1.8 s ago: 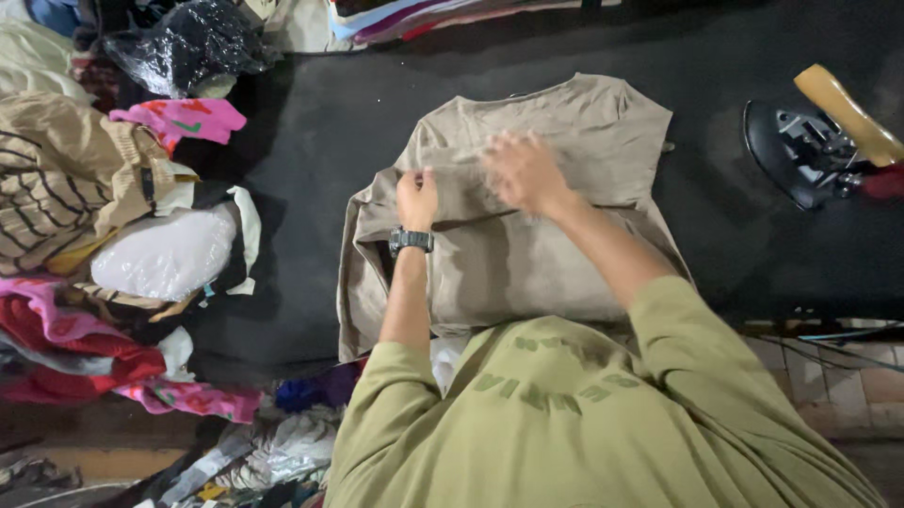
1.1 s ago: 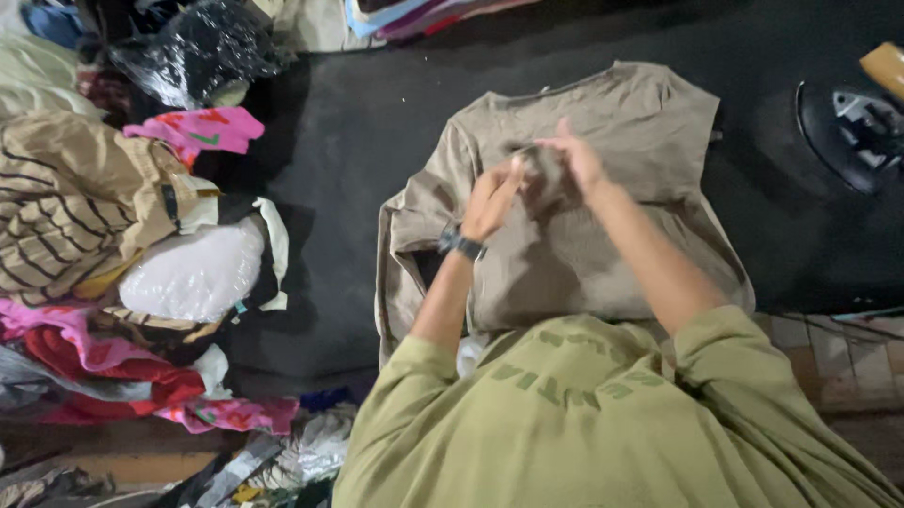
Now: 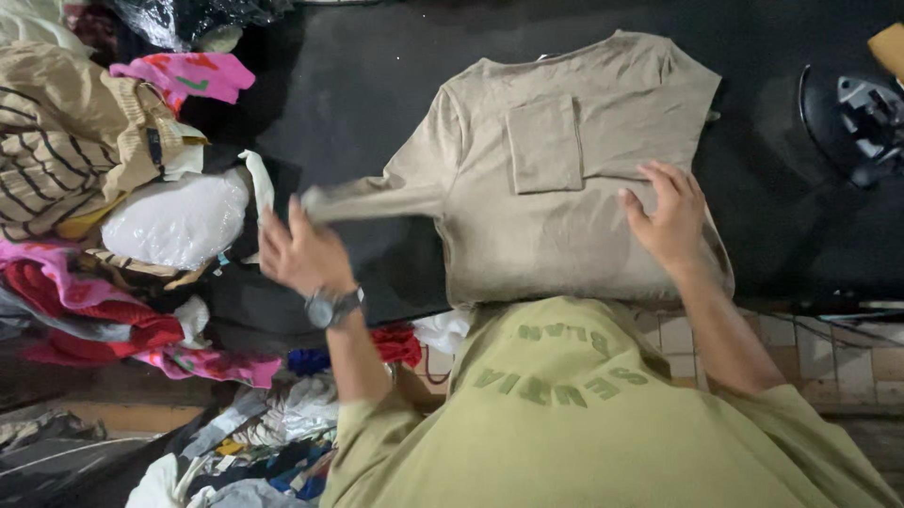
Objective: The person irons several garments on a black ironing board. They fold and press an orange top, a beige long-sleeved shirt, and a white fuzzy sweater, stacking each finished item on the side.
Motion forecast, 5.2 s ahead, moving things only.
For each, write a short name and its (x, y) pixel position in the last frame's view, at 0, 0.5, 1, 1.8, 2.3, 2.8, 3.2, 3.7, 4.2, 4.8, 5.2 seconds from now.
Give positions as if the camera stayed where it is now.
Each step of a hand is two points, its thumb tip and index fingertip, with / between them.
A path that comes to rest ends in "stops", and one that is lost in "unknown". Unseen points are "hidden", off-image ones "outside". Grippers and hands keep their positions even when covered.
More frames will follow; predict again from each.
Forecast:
beige long-sleeved shirt: (572, 176) (593, 184) (584, 183) (579, 182) (573, 179) (572, 180) (573, 179) (573, 186) (571, 196) (551, 190) (549, 193)
steam iron with wooden handle: (859, 116) (859, 116) (859, 116) (859, 116) (859, 116) (859, 116) (859, 116) (849, 131) (589, 138) (465, 121) (483, 109)
left hand: (327, 222)/(310, 204) (505, 168)/(511, 139) (448, 123)/(456, 117) (438, 113)/(432, 108) (583, 115)/(582, 92) (542, 125)/(549, 88) (608, 152)/(613, 111) (457, 239)/(440, 232) (453, 229)/(449, 234) (467, 237)/(455, 245) (470, 239)/(452, 248)
right hand: (620, 192)/(638, 167) (771, 148)/(713, 118) (732, 201)/(738, 193) (705, 126)/(715, 84) (615, 104)/(624, 68) (608, 164)/(604, 156) (608, 175)/(604, 172) (883, 104)/(886, 108) (602, 117)/(614, 110) (444, 97)/(458, 81) (457, 87)/(477, 74)

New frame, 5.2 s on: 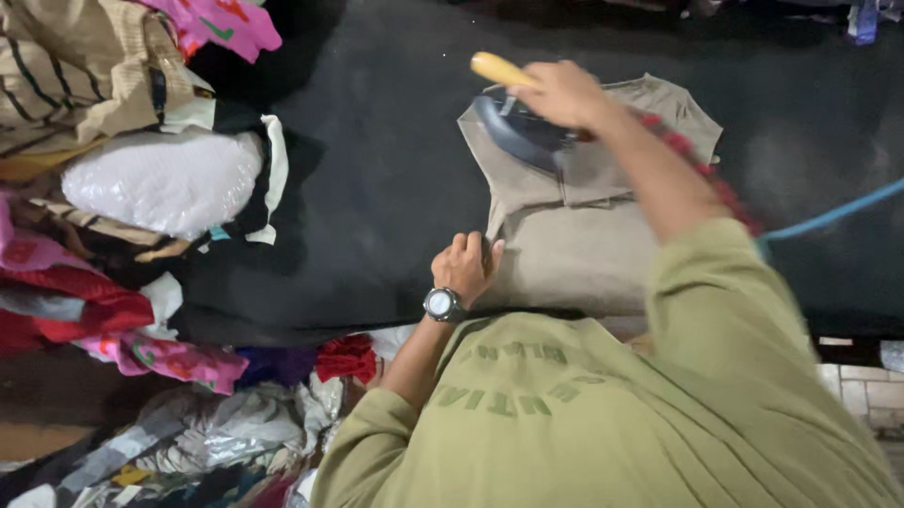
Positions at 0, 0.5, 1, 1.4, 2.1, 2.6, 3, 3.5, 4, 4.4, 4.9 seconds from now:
beige long-sleeved shirt: (586, 205) (595, 204) (590, 199) (599, 203) (593, 209) (599, 208) (573, 215) (576, 240) (596, 259) (628, 264) (595, 254)
steam iron with wooden handle: (525, 120) (564, 108) (706, 130) (695, 177) (637, 191) (836, 202) stops
left hand: (501, 241)/(480, 249) (499, 242)/(483, 249) (497, 242)/(483, 245) (500, 247)/(485, 251) (485, 246)/(478, 251) (482, 285)/(467, 282) (504, 366)/(487, 361) (503, 314)/(481, 294) (435, 308)/(436, 301) (456, 192)/(434, 174) (475, 317)/(465, 310)
right hand: (515, 93)/(529, 86) (561, 77)/(572, 67) (716, 88)/(728, 102) (725, 150)/(733, 162) (653, 179)/(672, 176) (771, 269)/(800, 275) (622, 350)/(634, 361) (625, 383)/(650, 379) (764, 322)/(766, 322) (771, 234)/(781, 231) (695, 338)/(703, 333)

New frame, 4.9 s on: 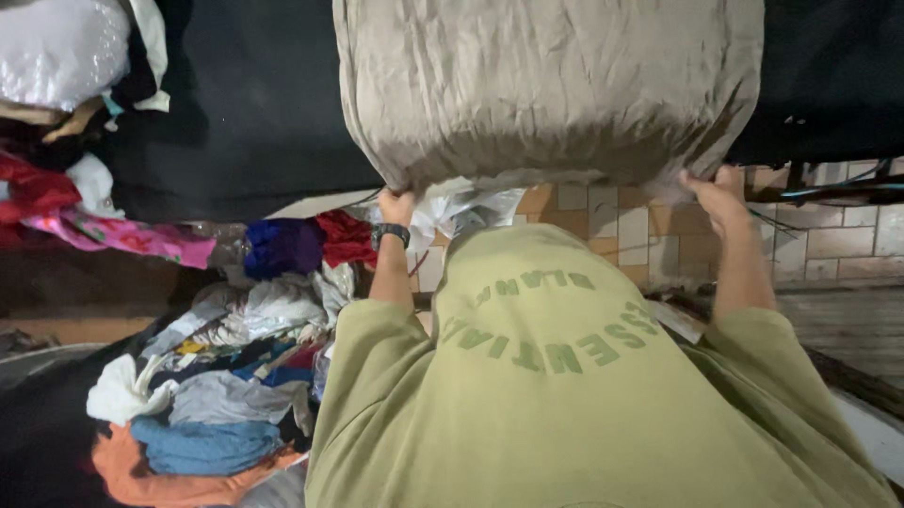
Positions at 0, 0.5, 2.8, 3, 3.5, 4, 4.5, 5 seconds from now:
beige long-sleeved shirt: (548, 78) (546, 89) outside (518, 13) (521, 28) (511, 29) (516, 31) (518, 9)
left hand: (417, 172)/(407, 166) (401, 213)/(378, 195) outside outside outside (350, 157)/(353, 157) (365, 152)/(363, 156) (409, 191)/(399, 179)
right hand: (678, 169)/(692, 162) (660, 204)/(675, 188) unknown

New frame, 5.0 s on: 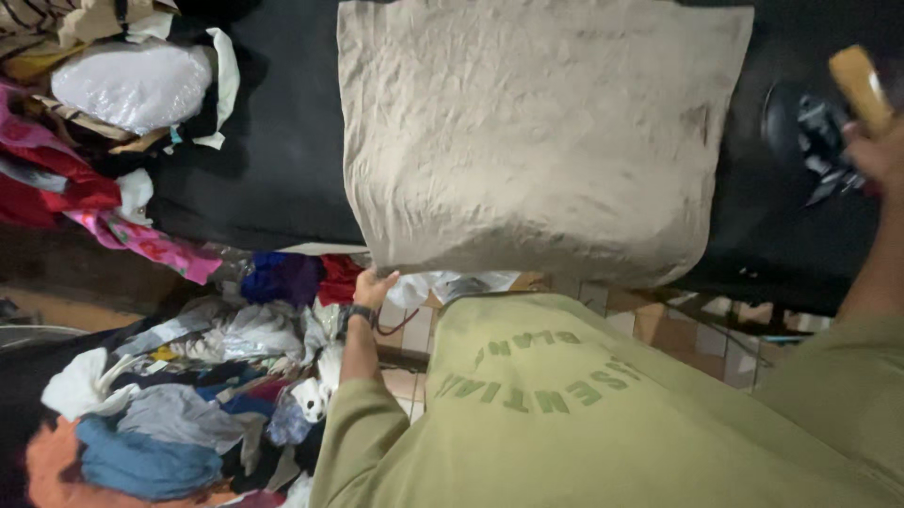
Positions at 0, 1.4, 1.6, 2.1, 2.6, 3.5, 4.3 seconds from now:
beige long-sleeved shirt: (534, 134) (524, 129) (518, 131) (504, 117) (501, 121) (521, 122) (521, 122)
steam iron with wooden handle: (826, 134) (579, 123) (638, 46) (498, 31) (355, 28) (489, 26) (595, 33)
left hand: (410, 261)/(404, 247) (364, 16)/(347, 22) outside (348, 1)/(342, 2) (372, 180)/(365, 189) (398, 136)/(376, 107) (381, 75)/(361, 39)
right hand: (836, 110)/(870, 105) (624, 128)/(614, 104) (646, 44)/(666, 21) (516, 32)/(528, 11) (357, 26)/outside (483, 24)/outside (596, 20)/outside

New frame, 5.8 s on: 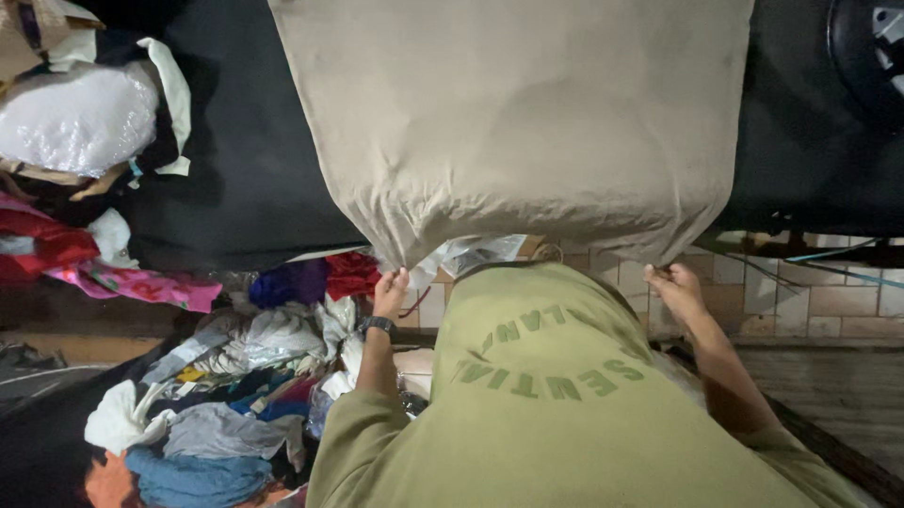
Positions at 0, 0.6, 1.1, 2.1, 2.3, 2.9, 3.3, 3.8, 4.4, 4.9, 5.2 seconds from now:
beige long-sleeved shirt: (520, 113) (537, 145) (517, 40) (503, 23) (506, 35) (515, 23) (512, 27) (498, 31) (503, 25) (500, 30) (500, 20)
steam iron with wooden handle: (872, 56) (872, 56) (872, 56) (872, 56) (872, 56) (872, 56) (872, 43) outside outside (785, 25) (644, 25)
left hand: (411, 255)/(415, 262) (304, 330)/(296, 321) (238, 33)/(241, 34) (309, 30)/(290, 29) (325, 146)/(319, 147) (323, 142)/(306, 138) (320, 154)/(299, 144) (322, 152)/(304, 147) (320, 149)/(304, 148) (323, 144)/(306, 137) (320, 142)/(309, 131)
right hand: (644, 262)/(646, 263) (789, 292)/(797, 298) outside outside (724, 97)/(733, 106) (648, 90)/(656, 64) (839, 104)/(871, 107) (819, 3)/outside outside (802, 7)/(833, 9) (668, 40)/(700, 23)

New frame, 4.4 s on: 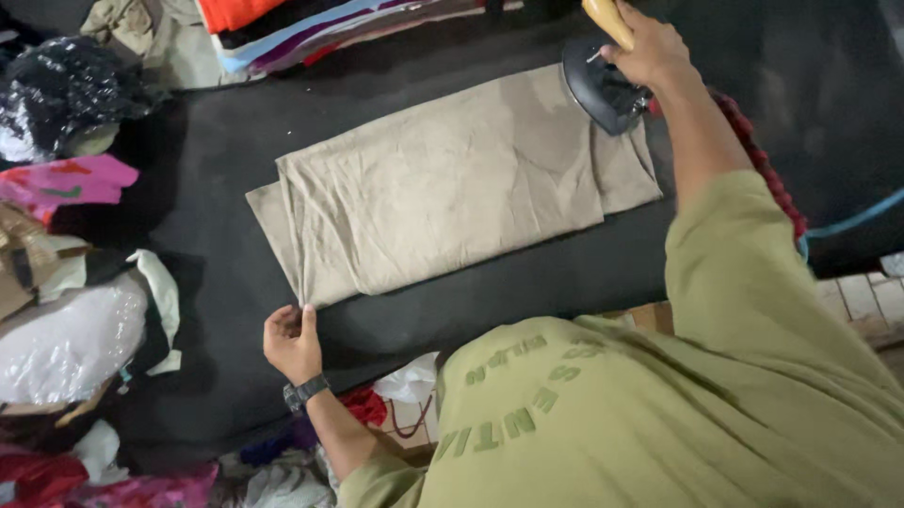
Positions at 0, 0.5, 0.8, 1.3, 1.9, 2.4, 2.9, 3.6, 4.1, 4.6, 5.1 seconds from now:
steam iron with wooden handle: (607, 73) (672, 143) (566, 171) (534, 111) (408, 131) (457, 262) (295, 181) (290, 223) (376, 309) (656, 145) (748, 114)
left hand: (307, 306)/(291, 308) (308, 301)/(291, 298) (306, 300)/(294, 292) (304, 168)/(295, 143) (297, 161)/(291, 158) (321, 315)/(316, 314) (336, 308)/(345, 312) (249, 330)/(238, 323) (310, 299)/(301, 294) (383, 312)/(387, 311) (361, 266)/(367, 273)
right hand: (595, 56)/outside (679, 121)/(702, 116) (588, 166)/(608, 148) (542, 101)/(570, 70) (447, 120)/(453, 103) (525, 271)/(509, 260) (341, 156)/(329, 141) (329, 200)/(313, 189) (436, 306)/(415, 293) (674, 133)/(701, 109) (413, 278)/(392, 237)

